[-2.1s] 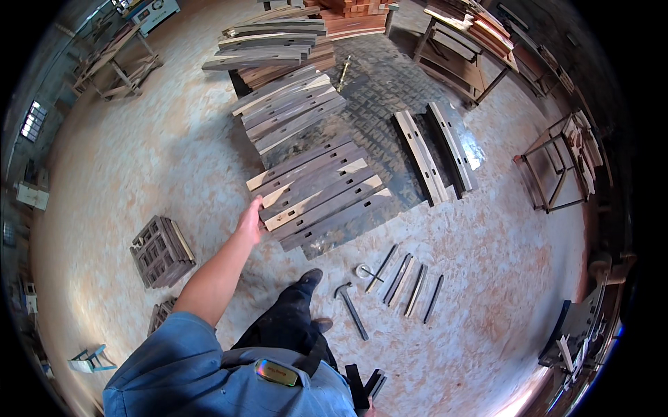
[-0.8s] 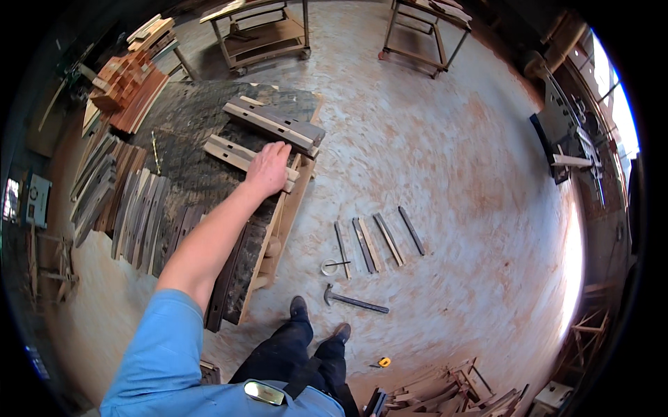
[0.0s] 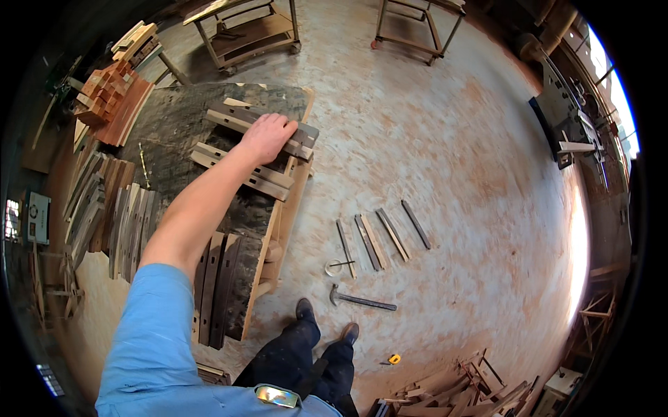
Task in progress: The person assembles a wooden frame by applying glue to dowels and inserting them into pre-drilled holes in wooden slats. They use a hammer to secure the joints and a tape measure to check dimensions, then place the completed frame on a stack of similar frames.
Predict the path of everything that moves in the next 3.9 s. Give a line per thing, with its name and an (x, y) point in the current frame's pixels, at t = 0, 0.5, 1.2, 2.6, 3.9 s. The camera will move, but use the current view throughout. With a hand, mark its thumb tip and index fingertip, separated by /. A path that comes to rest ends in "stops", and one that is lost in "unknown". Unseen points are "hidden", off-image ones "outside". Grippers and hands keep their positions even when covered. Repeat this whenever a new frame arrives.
brown wooden slat with two mortises: hidden hidden hidden (408, 386) (451, 330)
dark gray wooden slat with two mortises: hidden hidden hidden (414, 379) (457, 328)
pale two-tone wooden slat: (259, 131) (242, 161) stops
left hand: (277, 138)/(291, 126) (268, 212)/(275, 200) (269, 206)/(280, 188) (206, 334)/(197, 319) (382, 370)/(367, 364)
right hand: outside (384, 401)/(373, 407) (396, 393)/(388, 399) (410, 376)/(405, 387) (457, 334)/(456, 331)

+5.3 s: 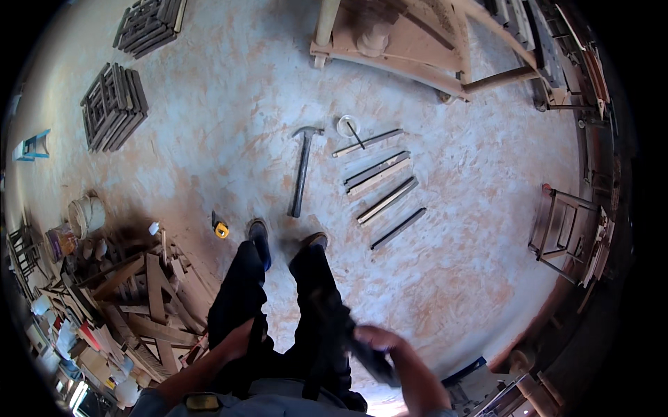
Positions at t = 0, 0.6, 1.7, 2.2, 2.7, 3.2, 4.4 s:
brown wooden slat with two mortises: (339, 328) (301, 160) (285, 152) (268, 159) (272, 144) (287, 146) (297, 143)
dark gray wooden slat with two mortises: (349, 334) (309, 169) (294, 157) (275, 165) (269, 187) stops
left hand: (263, 336)/(266, 322) (293, 215)/(282, 197) (282, 175)/(285, 168) (265, 183)/(260, 179) (276, 161)/(273, 159) (278, 152)/(282, 155) (292, 150)/(294, 155)
right hand: (354, 331)/(344, 344) (323, 158)/(288, 161) (329, 148)/(327, 147) (366, 141)/(366, 139) (359, 123)/(359, 124) (372, 128)/(368, 133) (353, 134)/(350, 137)

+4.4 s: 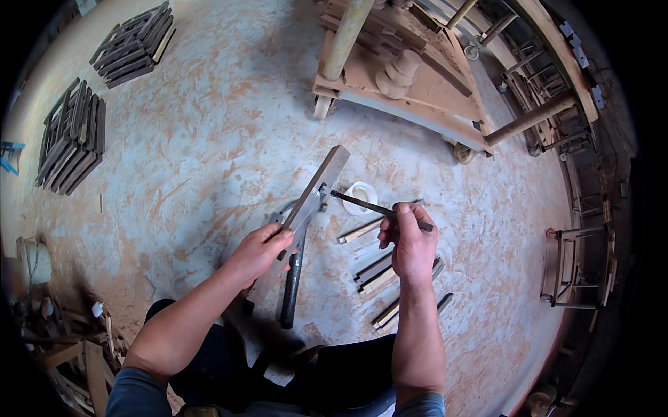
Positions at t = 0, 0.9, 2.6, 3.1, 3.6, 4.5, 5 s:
brown wooden slat with two mortises: (300, 221) (304, 212) (247, 204) (260, 194) (262, 186) (269, 183) (271, 186)
thin dark glue applicator stick: (381, 210) (370, 214) (377, 204) (398, 204) (345, 233) (317, 247) (326, 231)
left hand: (291, 233)/(294, 242) (292, 240)/(282, 231) (224, 208)/(240, 219) (239, 198)/(255, 211) (246, 188)/(264, 193) (259, 193)/(269, 190) (253, 188)/(272, 196)
right hand: (403, 202)/(394, 209) (378, 212)/(373, 215) (380, 203)/(378, 203) (418, 205)/(412, 210) (375, 227)/(362, 233) (320, 252)/(322, 248) (351, 225)/(341, 228)

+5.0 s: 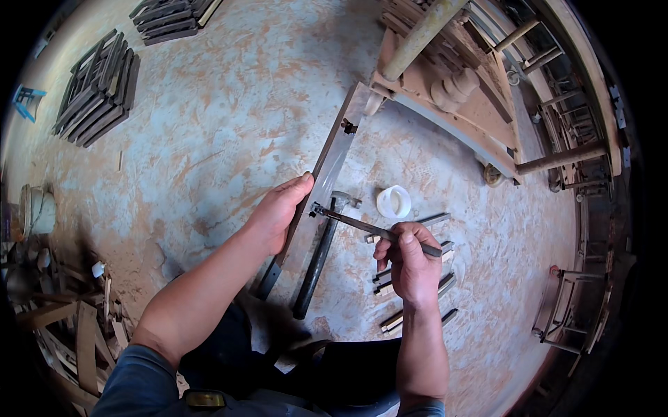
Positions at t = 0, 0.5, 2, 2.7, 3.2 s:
brown wooden slat with two mortises: (328, 175) (325, 176) (238, 220) (254, 225) (254, 225)
dark gray wooden slat with two mortises: (270, 276) (270, 276) (270, 276) (292, 250) (333, 231)
thin dark glue applicator stick: (378, 231) (385, 232) (435, 224) (408, 210) (412, 210)
left hand: (307, 174)/(325, 186) (304, 173)/(321, 192) (237, 235)/(222, 222) (283, 263)/(279, 260) (309, 249)/(315, 237)
right hand: (408, 231)/(394, 232) (411, 232)/(398, 235) (456, 223)/(447, 225) (406, 208)/(407, 206) (419, 208)/(414, 207)

